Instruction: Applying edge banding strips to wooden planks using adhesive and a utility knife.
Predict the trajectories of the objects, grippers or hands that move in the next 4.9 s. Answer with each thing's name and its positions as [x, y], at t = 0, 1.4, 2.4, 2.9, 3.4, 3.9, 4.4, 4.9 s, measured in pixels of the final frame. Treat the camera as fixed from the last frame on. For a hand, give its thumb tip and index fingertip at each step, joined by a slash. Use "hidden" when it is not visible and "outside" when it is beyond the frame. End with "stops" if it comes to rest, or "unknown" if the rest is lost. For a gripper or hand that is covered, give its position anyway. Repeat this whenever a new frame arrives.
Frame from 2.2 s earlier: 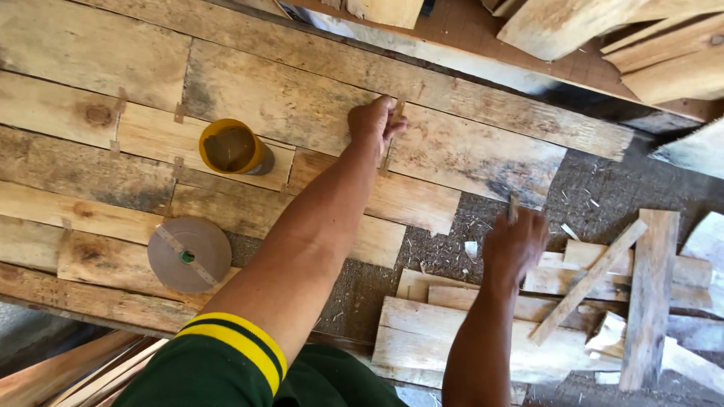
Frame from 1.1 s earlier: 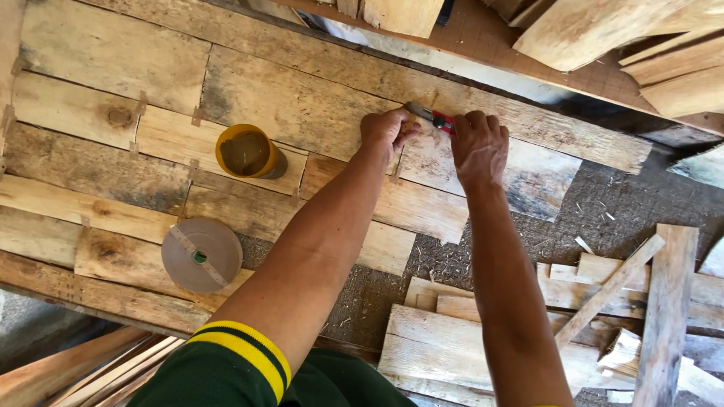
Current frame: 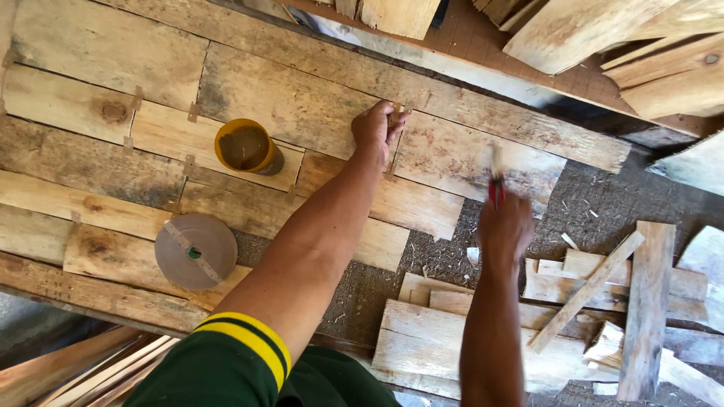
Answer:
red utility knife: [497, 184] [496, 248] stops
short piece of brown tape: [399, 113] [327, 246] [320, 190] [313, 161] [304, 165] [305, 161] stops
left hand: [390, 107]/[394, 109] [322, 247]/[325, 244] [317, 202]/[317, 197] [313, 168]/[318, 168] [301, 192]/[306, 187] [317, 209]/[303, 187] [327, 207]/[311, 178] [328, 207]/[311, 173]
right hand: [492, 200]/[500, 202] [326, 245]/[331, 244] [329, 183]/[330, 181] [316, 156]/[316, 151] [314, 148]/[315, 149] stops

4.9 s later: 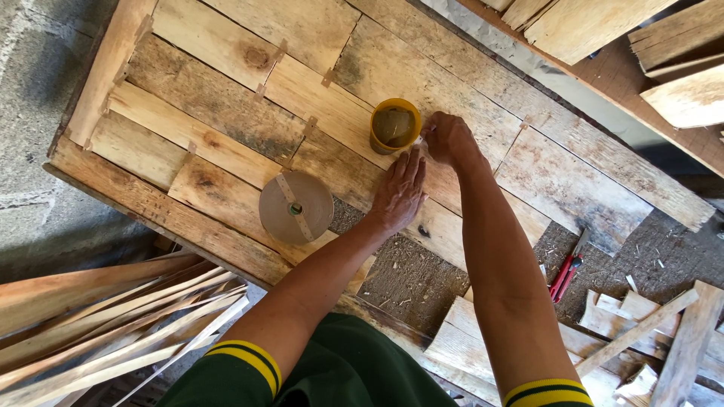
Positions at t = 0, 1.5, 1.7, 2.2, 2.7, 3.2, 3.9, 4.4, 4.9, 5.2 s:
left hand: [426, 192]/[420, 157] [429, 192]/[420, 159] [428, 193]/[420, 159] [426, 193]/[418, 158] [428, 192]/[421, 156] [412, 237]/[395, 198] [264, 247]/[207, 251] [265, 246]/[212, 244] stops
right hand: [425, 133]/[429, 131] [423, 137]/[432, 129] [423, 135]/[436, 126] [419, 130]/[456, 109] [418, 136]/[449, 116] [411, 155]/[448, 109] [412, 142]/[453, 111] [424, 115]/[451, 116] [415, 132]/[442, 117] [411, 157]/[443, 124]

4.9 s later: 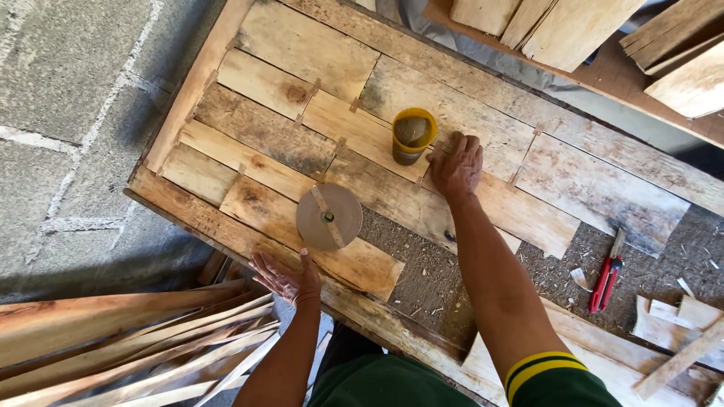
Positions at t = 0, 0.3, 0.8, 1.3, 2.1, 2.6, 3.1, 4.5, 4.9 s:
left hand: [303, 246]/[256, 249] [304, 246]/[257, 250] [304, 246]/[259, 249] [307, 244]/[260, 246] [308, 241]/[262, 243] [309, 240]/[264, 243] [313, 244]/[267, 247] [321, 238]/[275, 241] [323, 231]/[279, 233]
right hand: [430, 149]/[454, 135] [428, 169]/[455, 140] [411, 191]/[445, 152] [420, 203]/[459, 165] [468, 181]/[514, 159] [455, 200]/[502, 184] [478, 179]/[520, 160] [514, 143]/[549, 124] [503, 169]/[541, 151]

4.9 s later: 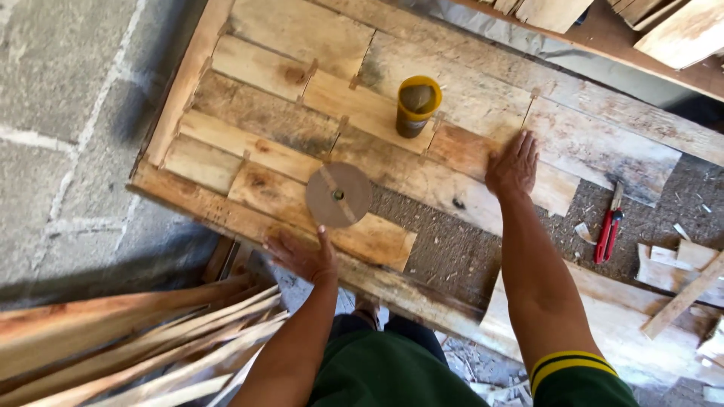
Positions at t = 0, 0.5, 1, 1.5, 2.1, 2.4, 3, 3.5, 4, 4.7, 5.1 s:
yellow cup: [417, 105] [417, 105] [406, 108] [463, 140] [486, 169] stops
brown tape roll: [339, 194] [339, 194] [339, 194] [339, 194] [339, 194] [339, 194] [330, 188] [334, 184] [333, 166] [339, 191] [339, 191]
wide veneer sheet with dark stain: [600, 322] [600, 322] [600, 322] [600, 322] [600, 322] [600, 322] [600, 322] [600, 322] [600, 322] [600, 322] [560, 306]
left hand: [320, 223]/[275, 229] [314, 224]/[270, 230] [312, 224]/[267, 230] [311, 224]/[268, 227] [313, 223]/[269, 227] [314, 224]/[270, 226] [350, 214]/[329, 179] [351, 210]/[337, 181] [345, 191]/[332, 161] [454, 289]/[446, 272] [459, 276]/[463, 263]
right hand: [491, 148]/[525, 128] [412, 175]/[457, 139] [386, 120]/[427, 101] [439, 148]/[480, 131] [462, 170]/[502, 155] [463, 192]/[511, 173] [435, 323]/[465, 303] [454, 342]/[482, 332] [512, 354]/[545, 353] [606, 365]/[639, 377] [629, 367]/[649, 375]

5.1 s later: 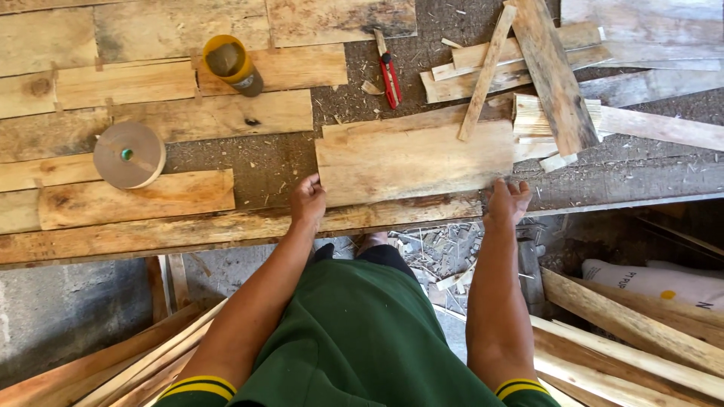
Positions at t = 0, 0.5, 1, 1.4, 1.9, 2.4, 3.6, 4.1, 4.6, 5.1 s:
wide veneer sheet with dark stain: [414, 162] [442, 132] [483, 109] [475, 98] [475, 98] [475, 98] [475, 112] [489, 103] [489, 104] [476, 62]
long stained veneer strip: [458, 118] [458, 118] [458, 118] [458, 118] [458, 118] [458, 118] [496, 140] [512, 121] [533, 122] [534, 123]
pale tapered veneer sheet: hidden [463, 166] [463, 166] [479, 150] [455, 146] [446, 144] [373, 145] [437, 146] stops
left hand: [326, 187]/[325, 175] [354, 160]/[347, 147] [409, 123]/[403, 116] [397, 127]/[385, 100] [347, 166]/[341, 160] [352, 132]/[340, 119] [365, 178]/[338, 144] [373, 169]/[361, 181] [376, 183]/[377, 189] [399, 218]/[384, 225]
right hand: [499, 181]/[523, 180] [543, 157]/[547, 155] [500, 167]/[507, 163] [502, 159]/[508, 158] [495, 153]/[499, 153] [500, 151]/[497, 153] [516, 134]/[531, 132] [536, 107]/[558, 102] [531, 114]/[559, 110] [527, 123]/[538, 109]

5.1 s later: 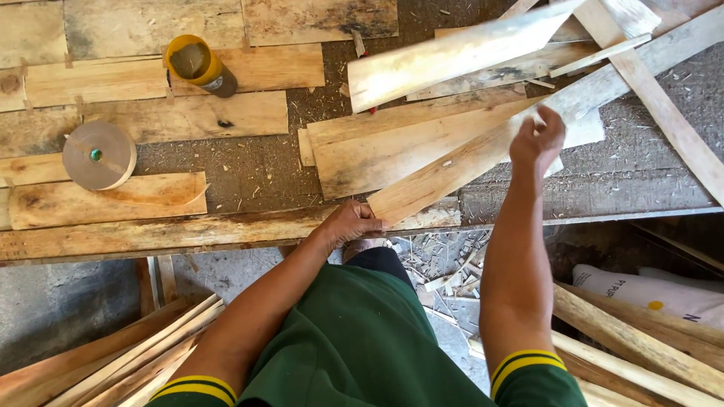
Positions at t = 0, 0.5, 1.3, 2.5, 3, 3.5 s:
wide veneer sheet with dark stain: [458, 57] [450, 43] stops
long stained veneer strip: [537, 119] [549, 125] [534, 114] [520, 109] [500, 81] [498, 78]
pale tapered veneer sheet: [413, 147] [413, 147] [413, 147] [413, 147] [413, 147] [468, 135]
left hand: [386, 224]/[370, 231] [385, 223]/[379, 223] [371, 202]/[380, 212] [354, 187]/[361, 179] [349, 124]/[326, 104] [330, 201]/[326, 195]
right hand: [527, 119]/[539, 104] [518, 144]/[538, 138] [504, 135]/[523, 122] [508, 129]/[524, 119] [502, 163]/[528, 165] [508, 150]/[503, 150]

